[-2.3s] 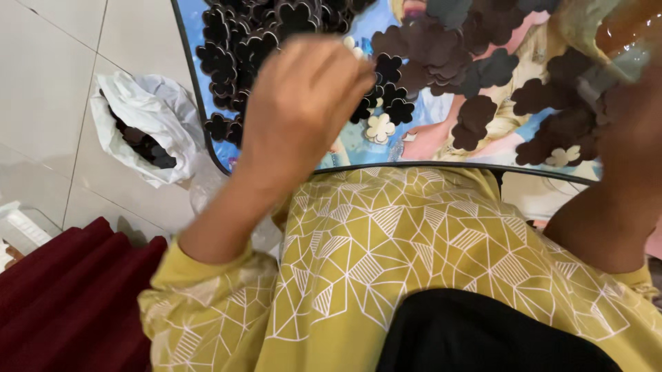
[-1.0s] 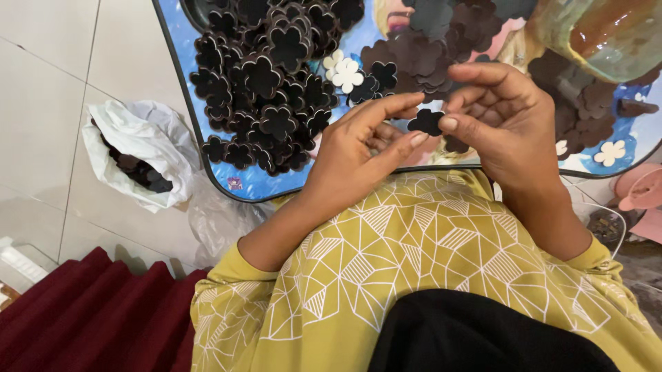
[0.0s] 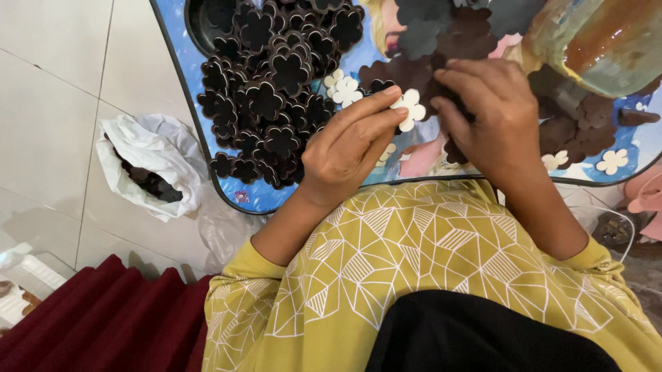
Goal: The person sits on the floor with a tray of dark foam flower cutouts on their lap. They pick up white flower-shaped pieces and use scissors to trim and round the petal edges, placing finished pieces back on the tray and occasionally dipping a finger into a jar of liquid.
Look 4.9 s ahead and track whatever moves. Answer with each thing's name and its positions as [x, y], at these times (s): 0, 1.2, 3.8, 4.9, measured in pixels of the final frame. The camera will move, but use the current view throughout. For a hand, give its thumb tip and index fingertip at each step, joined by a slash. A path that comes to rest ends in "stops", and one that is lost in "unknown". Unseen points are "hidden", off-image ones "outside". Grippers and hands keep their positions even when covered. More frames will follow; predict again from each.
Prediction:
red-handled scissors: hidden outside [449, 62] [509, 104]
white and black flower cutout: [409, 110] [416, 84] hidden hidden
left hand: [397, 120]/[400, 107] [412, 101]/[403, 60] [475, 131]/[457, 46] [397, 101]/[388, 64]
right hand: [443, 103]/[449, 79] outside [501, 57]/outside [514, 144]/[472, 93]

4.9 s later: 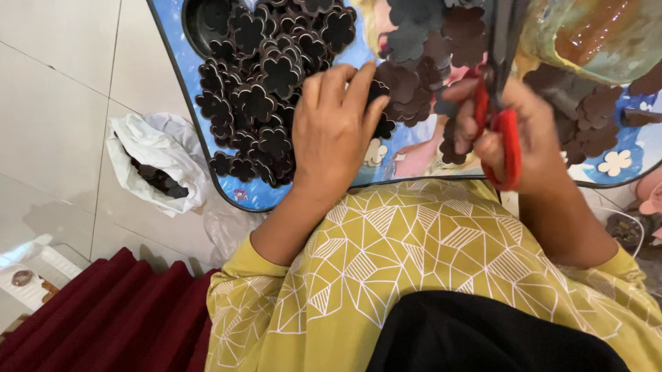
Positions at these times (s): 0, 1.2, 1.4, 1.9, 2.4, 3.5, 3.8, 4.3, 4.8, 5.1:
red-handled scissors: [495, 101] [447, 126] [449, 121] [445, 117] [443, 118] [441, 134] [444, 135] [448, 140] [450, 138] [451, 121]
white and black flower cutout: hidden [412, 93] [395, 76] [396, 65] [412, 80] [403, 110] [402, 112] [400, 116] [393, 109] [400, 82]
left hand: [384, 98]/[372, 62] [413, 101]/[407, 80] [398, 91]/[395, 74] [397, 77]/[389, 37] [404, 87]/[387, 78] [405, 116]/[366, 94] [406, 116]/[367, 94] [405, 121]/[368, 99] [395, 108]/[357, 92] [397, 90]/[373, 35]
right hand: [485, 143]/[453, 91] [458, 186]/[425, 137] [456, 178]/[425, 138] [450, 176]/[416, 125] [447, 174]/[415, 120] [457, 194]/[425, 155] [462, 193]/[429, 160] [455, 195]/[435, 164] [458, 191]/[434, 159] [457, 178]/[422, 135]

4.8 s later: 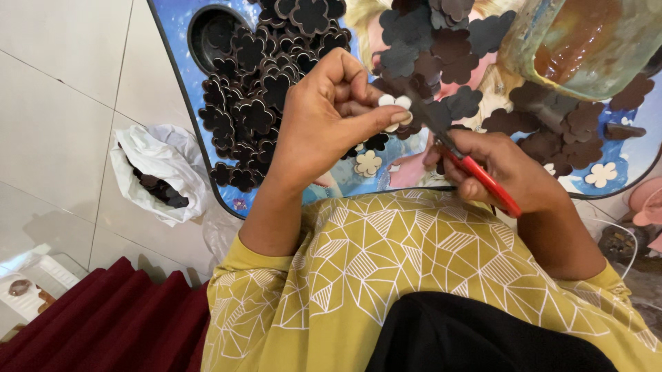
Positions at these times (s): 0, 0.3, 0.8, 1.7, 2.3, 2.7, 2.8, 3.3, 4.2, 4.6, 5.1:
red-handled scissors: [447, 146] [449, 128] [444, 120] [445, 122] [446, 127] [447, 126] [447, 128] [456, 114] [451, 117] [456, 114] [451, 122]
white and black flower cutout: [394, 112] [401, 85] [419, 88] [416, 91] [409, 93] [406, 87] [405, 89] [410, 77] [408, 78] [409, 94] [412, 91]
left hand: [395, 111]/[360, 95] [398, 93]/[375, 41] [411, 90]/[400, 75] [412, 91]/[400, 76] [408, 93]/[398, 76] [405, 87]/[399, 69] [406, 88]/[400, 70] [398, 84]/[399, 52] [396, 87]/[405, 77] [403, 111]/[400, 115] [399, 98]/[400, 90]
right hand: [457, 192]/[432, 164] [457, 176]/[420, 140] [454, 171]/[414, 136] [454, 172]/[424, 143] [446, 171]/[432, 151] [452, 173]/[427, 147] [452, 172]/[429, 148] [471, 158]/[428, 137] [459, 162]/[426, 131] [472, 163]/[428, 137] [461, 171]/[424, 143]

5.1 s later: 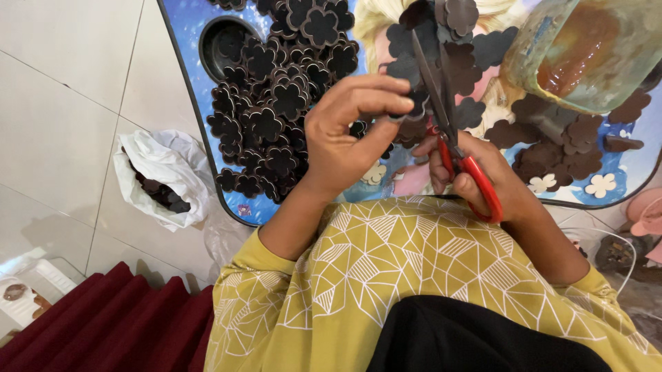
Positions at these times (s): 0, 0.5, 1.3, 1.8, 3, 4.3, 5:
white and black flower cutout: [411, 105] [402, 88] [416, 101] [417, 101] [419, 101] [441, 110] [441, 110]
left hand: [398, 111]/[399, 104] [396, 98]/[387, 70] [408, 109]/[403, 85] [410, 107]/[404, 85] [411, 103]/[405, 88] [436, 122]/[428, 122] [437, 121]/[429, 119]

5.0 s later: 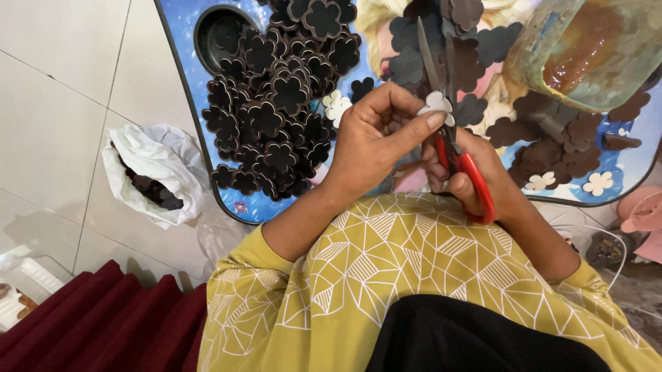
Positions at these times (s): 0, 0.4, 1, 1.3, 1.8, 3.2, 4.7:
red-handled scissors: [449, 136] [448, 137] [448, 139] [446, 142] [443, 143] [442, 147] [444, 149]
white and black flower cutout: [437, 110] [433, 109] [424, 110] [419, 119] [416, 121] [414, 124] [406, 124]
left hand: [433, 121]/[425, 118] [432, 120]/[424, 115] [417, 119]/[420, 103] [415, 124]/[418, 113] [411, 127]/[413, 115] [411, 130]/[411, 121] [396, 126]/[397, 115]
right hand: [459, 183]/[427, 158] [456, 181]/[429, 161] [460, 186]/[420, 150] [456, 188]/[418, 149] [454, 190]/[420, 160] [453, 194]/[425, 165] [454, 194]/[444, 179]

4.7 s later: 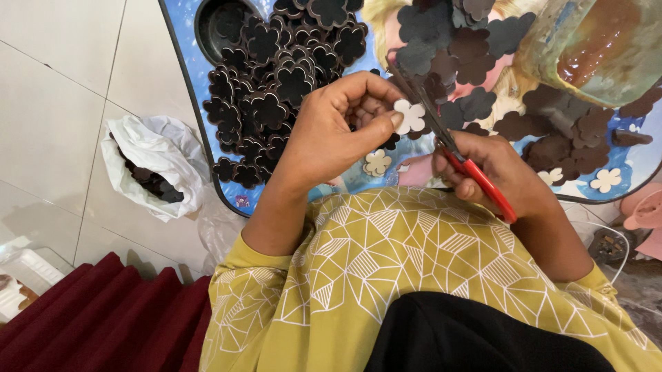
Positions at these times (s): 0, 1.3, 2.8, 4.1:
red-handled scissors: [447, 144] [448, 149] [540, 104] [453, 137]
white and black flower cutout: [409, 117] [397, 119] [437, 141] [425, 93]
left hand: [398, 119]/[399, 108] [387, 111]/[382, 104] [415, 167]/[419, 165] [417, 104]/[414, 85]
right hand: [456, 190]/[446, 174] [455, 198]/[457, 178] [459, 150]/[476, 119] [463, 197]/[420, 144]

